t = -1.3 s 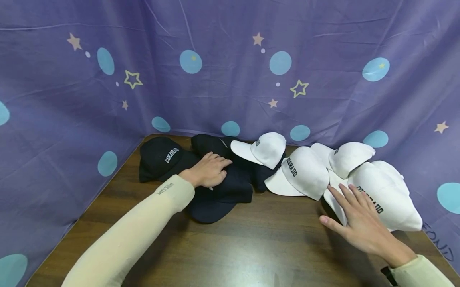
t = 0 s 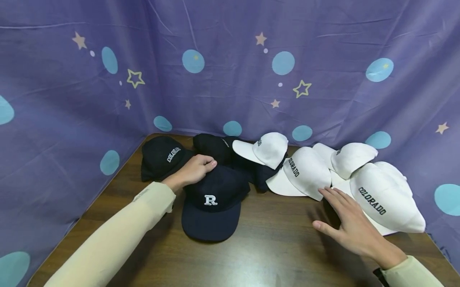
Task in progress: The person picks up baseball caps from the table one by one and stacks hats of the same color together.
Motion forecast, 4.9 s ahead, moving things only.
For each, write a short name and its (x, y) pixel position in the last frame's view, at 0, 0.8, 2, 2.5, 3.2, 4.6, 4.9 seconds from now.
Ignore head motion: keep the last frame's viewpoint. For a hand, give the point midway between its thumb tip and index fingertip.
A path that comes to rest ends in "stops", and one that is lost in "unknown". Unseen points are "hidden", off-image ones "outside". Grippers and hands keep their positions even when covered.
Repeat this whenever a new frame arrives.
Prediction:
navy cap with white R: (213, 202) (200, 205) (188, 215) (192, 216) stops
left hand: (207, 167) (195, 170) (189, 176) (191, 173) (175, 163) (148, 147) (149, 149)
right hand: (310, 206) (304, 206) (297, 204) (296, 203) (292, 200) unknown

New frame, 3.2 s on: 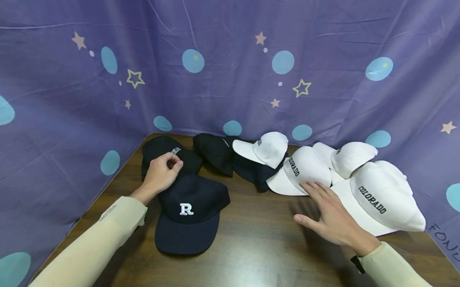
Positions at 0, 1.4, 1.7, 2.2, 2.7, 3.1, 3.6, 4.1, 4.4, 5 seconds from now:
black Colorado cap: (168, 151) (173, 160) (173, 161) (173, 163) (168, 158) (170, 147) (177, 141) (190, 138) (200, 134) (231, 157)
left hand: (175, 162) (148, 147) (149, 149) (146, 150) (150, 138) (152, 127) (160, 117) (172, 113) (180, 108) (218, 125)

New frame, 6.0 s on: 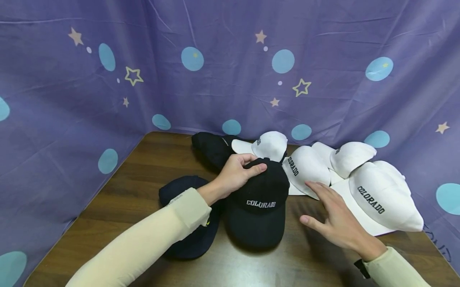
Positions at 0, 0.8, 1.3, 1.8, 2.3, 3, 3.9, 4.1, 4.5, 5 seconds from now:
black Colorado cap: (259, 203) (268, 216) (265, 215) stops
left hand: (261, 168) (265, 180) (261, 178) (259, 175) (256, 172) (245, 167) (233, 170) (231, 170) (225, 170) (219, 168)
right hand: (298, 200) (295, 199) (294, 199) (293, 199) (293, 200) (293, 199) (298, 188) (301, 181) (319, 164) (355, 161)

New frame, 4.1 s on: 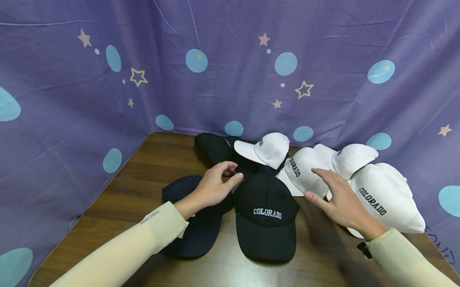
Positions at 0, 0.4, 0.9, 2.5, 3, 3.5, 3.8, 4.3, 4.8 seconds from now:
white Colorado cap: (381, 199) (381, 199) (381, 199) (371, 201) (383, 198) (375, 206) (364, 209) (355, 220) (353, 224)
left hand: (234, 170) (228, 170) (222, 169) (221, 174) (222, 174) (228, 177) (238, 180) (250, 185) (250, 185)
right hand: (304, 181) (321, 165) (357, 162) (395, 191) (404, 177) (395, 180) (382, 183) (367, 189) (360, 192)

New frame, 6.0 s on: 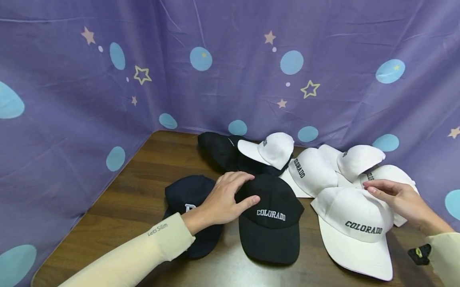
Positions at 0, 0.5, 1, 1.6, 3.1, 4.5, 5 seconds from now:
black Colorado cap: (219, 151) (219, 151) (219, 151) (219, 151) (221, 152) (210, 150) (210, 142)
left hand: (251, 188) (248, 187) (243, 181) (231, 162) (205, 137) (198, 127) (207, 117)
right hand: (362, 187) (357, 180) (344, 183) (336, 186) (325, 191) stops

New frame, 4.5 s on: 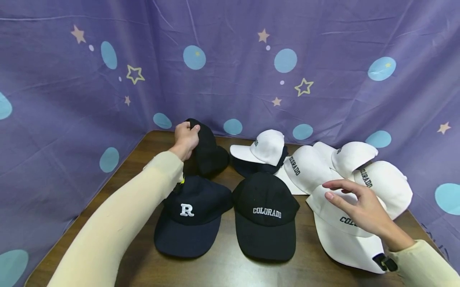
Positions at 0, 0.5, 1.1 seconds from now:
black Colorado cap: (206, 149) (205, 142) (213, 132)
left hand: (193, 126) (202, 117) (210, 104)

